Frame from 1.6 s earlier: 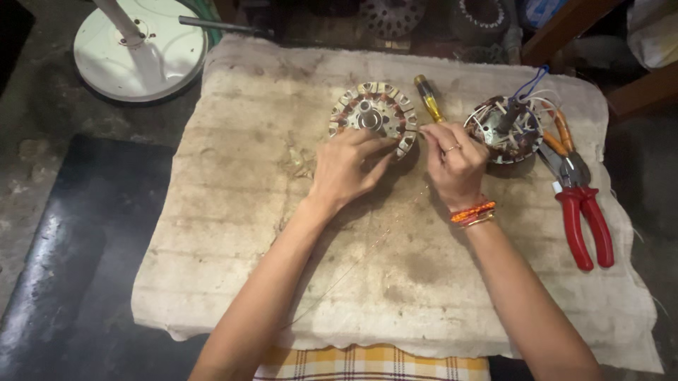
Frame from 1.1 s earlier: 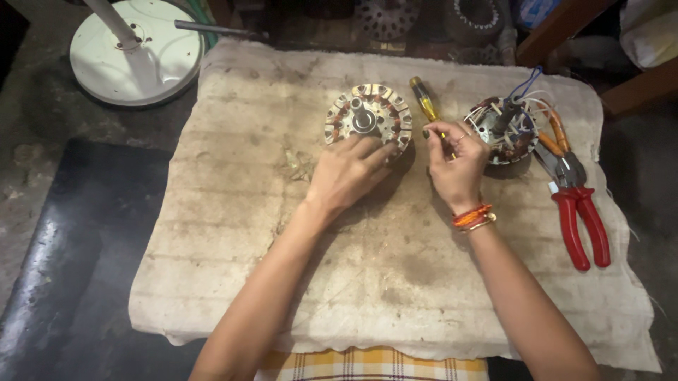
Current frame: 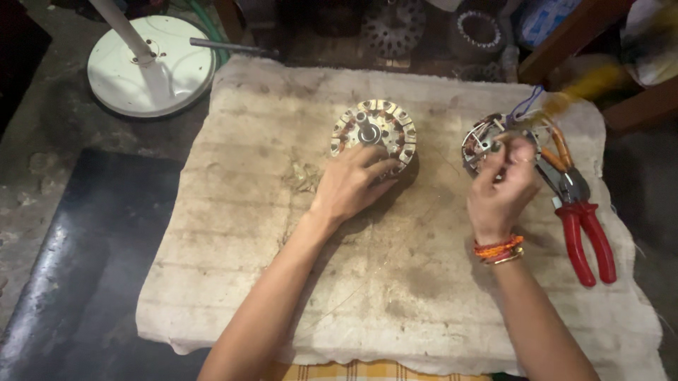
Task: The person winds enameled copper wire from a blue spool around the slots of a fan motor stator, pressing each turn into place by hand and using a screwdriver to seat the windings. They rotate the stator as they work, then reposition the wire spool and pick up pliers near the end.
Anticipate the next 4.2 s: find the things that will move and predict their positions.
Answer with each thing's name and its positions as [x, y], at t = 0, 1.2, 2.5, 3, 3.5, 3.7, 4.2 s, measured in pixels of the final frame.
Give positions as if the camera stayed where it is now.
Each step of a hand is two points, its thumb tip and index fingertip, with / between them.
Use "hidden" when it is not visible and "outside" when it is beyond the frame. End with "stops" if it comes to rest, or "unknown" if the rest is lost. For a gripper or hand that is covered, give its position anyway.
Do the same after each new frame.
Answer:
yellow-handled screwdriver: [551, 108] [489, 200] [459, 160] [434, 152] stops
right hand: [498, 145]/[497, 138] [442, 170]/[430, 159] [451, 176]/[464, 197] [462, 159]/[464, 148] [429, 170]/[418, 154] [422, 166]/[413, 152] [424, 163]/[416, 154]

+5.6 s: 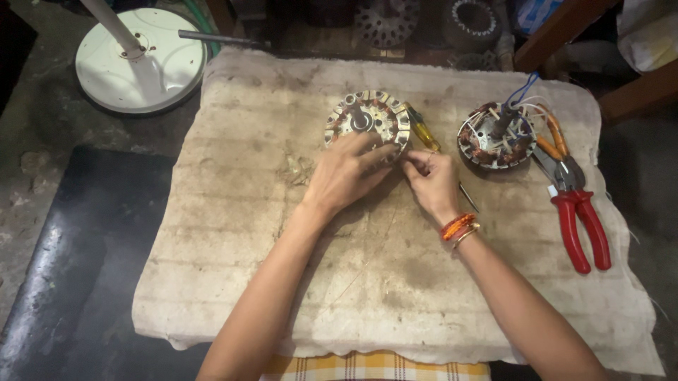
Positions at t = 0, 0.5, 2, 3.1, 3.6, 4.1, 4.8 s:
thin copper wire strand: [403, 158] [398, 169] [400, 170] [393, 176] [390, 172] [396, 169] [399, 155]
right hand: [406, 164]/[402, 155] [400, 173]/[396, 167] [407, 173]/[400, 164] [407, 184]/[390, 172] [406, 179]/[390, 173] [403, 177]/[394, 161] [413, 161]/[401, 149]

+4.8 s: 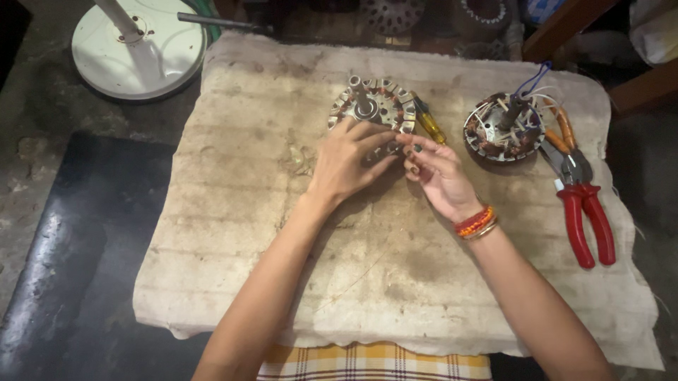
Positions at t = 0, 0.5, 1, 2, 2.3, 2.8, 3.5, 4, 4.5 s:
thin copper wire strand: [403, 146] [409, 145] [413, 147] [389, 168] [392, 163] [390, 175] [426, 138] [430, 130] [410, 147]
left hand: [394, 158]/[392, 135] [390, 159]/[395, 130] [387, 163]/[399, 140] [387, 161]/[401, 135] stops
right hand: [417, 152]/[404, 140] [419, 154]/[408, 132] [415, 150]/[415, 143] [388, 171]/[392, 160] [400, 171]/[406, 155] [401, 170]/[401, 150] [443, 143]/[434, 135] [441, 134]/[437, 120] [413, 151]/[409, 146]

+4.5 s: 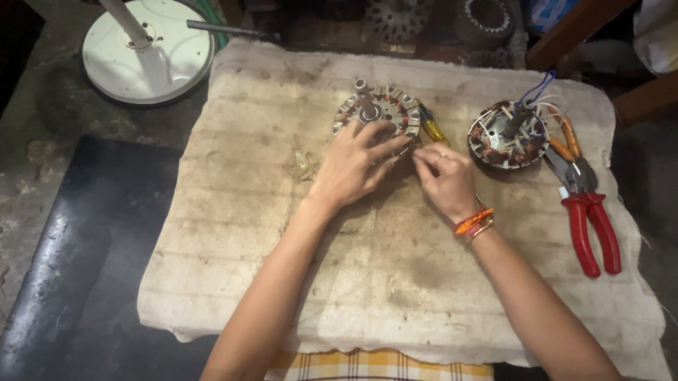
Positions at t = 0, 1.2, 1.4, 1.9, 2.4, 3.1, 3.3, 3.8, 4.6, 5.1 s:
thin copper wire strand: [413, 153] [414, 147] [411, 148] [411, 148] [394, 173] [403, 162] [407, 163] [399, 184] [425, 149] [414, 161]
left hand: [391, 163]/[407, 137] [391, 163]/[404, 133] [387, 166]/[401, 137] [390, 163]/[401, 136] [386, 162]/[404, 138] [400, 162]/[402, 140] [397, 162]/[402, 141] [399, 153]/[403, 137] stops
right hand: [417, 157]/[413, 152] [414, 152]/[410, 145] [412, 152]/[407, 149] [413, 154]/[412, 143] [403, 175]/[398, 167] [410, 171]/[403, 144] [415, 168]/[412, 142] [421, 191]/[397, 174] [442, 151]/[455, 136] [469, 217]/[419, 177]

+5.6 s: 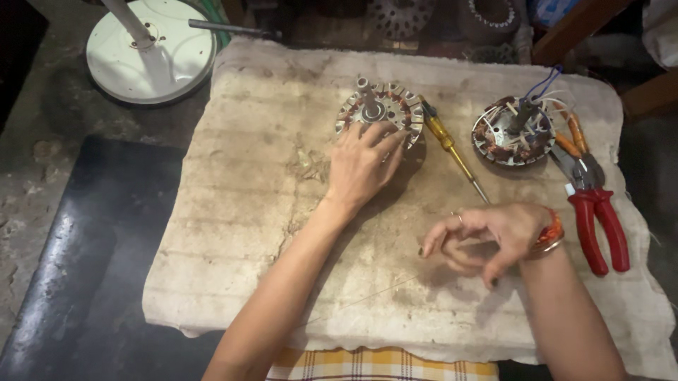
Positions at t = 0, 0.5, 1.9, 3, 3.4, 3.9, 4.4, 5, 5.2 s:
fan motor stator with white slot insulation: [379, 119] [380, 119] [377, 121] [374, 120] [371, 118] [367, 115] stops
blue wire spool: [210, 345] [210, 345] hidden hidden hidden hidden hidden [192, 340] [93, 342]
thin copper wire strand: [422, 265] [465, 190] [414, 148] [400, 161] [362, 198] [327, 239] [324, 240] [315, 248] [315, 248]
left hand: [398, 147]/[403, 131] [400, 146]/[402, 128] [399, 142]/[399, 120] [394, 158]/[398, 125] [353, 199]/[345, 166] [171, 295]/[138, 295] [240, 327]/[229, 321] [199, 326]/[193, 312] [151, 322]/[143, 303]
right hand: [491, 286]/[431, 255] [492, 189]/[474, 189] [416, 152]/[415, 147] [399, 157]/[402, 154] [392, 149]/[398, 144] [384, 147]/[388, 133] [383, 148]/[391, 141] stops

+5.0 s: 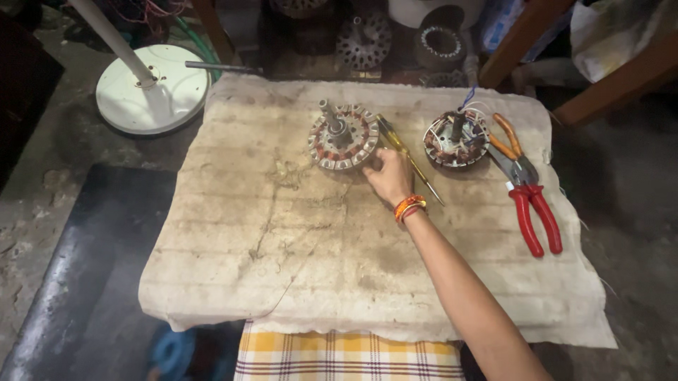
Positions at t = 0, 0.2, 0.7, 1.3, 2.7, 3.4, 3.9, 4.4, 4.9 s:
blue wire spool: [185, 357] [90, 356] [203, 147] [243, 126] stops
thin copper wire strand: [302, 259] [302, 259] [339, 277] [361, 210] [371, 166] [373, 153] [370, 151] [387, 142] [384, 156]
left hand: [193, 344]/[187, 331] [146, 339]/[139, 321] [160, 181]/[167, 147] [326, 191]/[335, 168] [353, 175]/[371, 151] [359, 176]/[363, 147] [356, 179]/[363, 157] [354, 176]/[373, 149] [355, 176]/[373, 143]
right hand: [362, 166]/[369, 162] [363, 165]/[369, 157] [363, 165]/[369, 156] [365, 170]/[368, 161] [377, 165]/[375, 159] [380, 155]/[379, 148] [373, 151]/[373, 145] [393, 144]/[392, 138] [387, 159]/[385, 154]

